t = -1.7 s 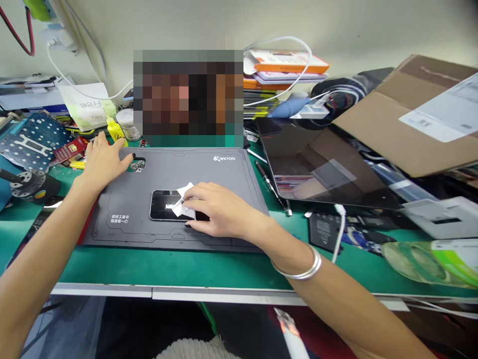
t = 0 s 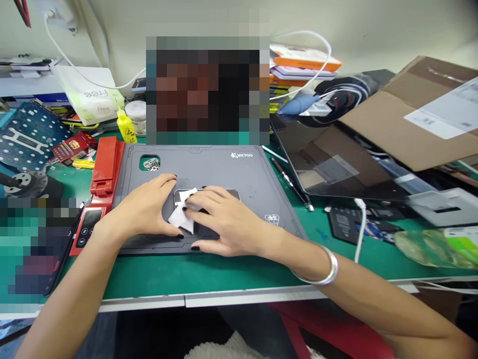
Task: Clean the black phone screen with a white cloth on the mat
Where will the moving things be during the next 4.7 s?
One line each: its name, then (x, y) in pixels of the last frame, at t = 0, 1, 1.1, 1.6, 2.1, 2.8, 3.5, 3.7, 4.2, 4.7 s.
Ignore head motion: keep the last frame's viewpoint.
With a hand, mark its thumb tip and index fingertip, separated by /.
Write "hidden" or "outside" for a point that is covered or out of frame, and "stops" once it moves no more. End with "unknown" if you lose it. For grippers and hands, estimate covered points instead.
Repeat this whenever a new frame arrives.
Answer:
white cloth: (183, 211) (224, 204) (213, 212) (180, 205) (219, 212) (220, 196) (213, 211) (220, 201) (217, 202) (220, 198)
left hand: (179, 232)/(179, 185) (183, 221)/(180, 190) (183, 223)/(180, 190) (179, 222)/(180, 188) (177, 220)/(179, 191) stops
right hand: (189, 245)/(184, 217) (236, 248)/(223, 207) (228, 262)/(213, 216) (195, 257)/(182, 207) (235, 253)/(218, 215) (231, 230)/(220, 200) (230, 249)/(211, 218) (232, 233)/(217, 207) (230, 243)/(214, 210) (232, 243)/(217, 209)

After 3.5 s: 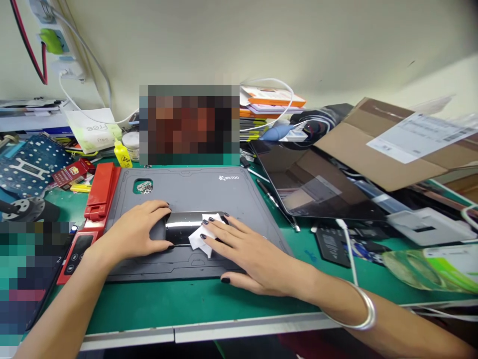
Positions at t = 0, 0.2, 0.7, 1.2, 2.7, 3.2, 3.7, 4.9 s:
white cloth: (204, 234) (211, 224) (208, 225) (211, 221) (212, 225) (214, 223) (212, 225) (208, 240)
right hand: (222, 275)/(202, 241) (223, 257)/(208, 230) (221, 268)/(205, 234) (223, 269)/(208, 233) (228, 267)/(210, 233) (227, 261)/(212, 232) (228, 268)/(210, 236) (228, 279)/(209, 248)

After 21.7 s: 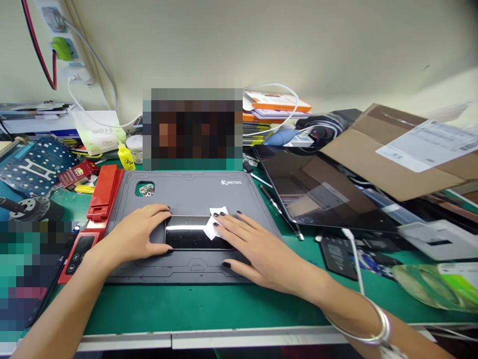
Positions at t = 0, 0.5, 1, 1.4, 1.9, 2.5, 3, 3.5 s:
white cloth: (214, 223) (214, 227) (211, 232) (211, 234) (212, 232) (219, 228) stops
right hand: (227, 256)/(213, 231) (227, 261)/(210, 235) (227, 267)/(208, 241) (228, 271)/(210, 246) (228, 266)/(210, 242) (227, 258)/(216, 237) (228, 257)/(218, 242) (229, 251)/(219, 237)

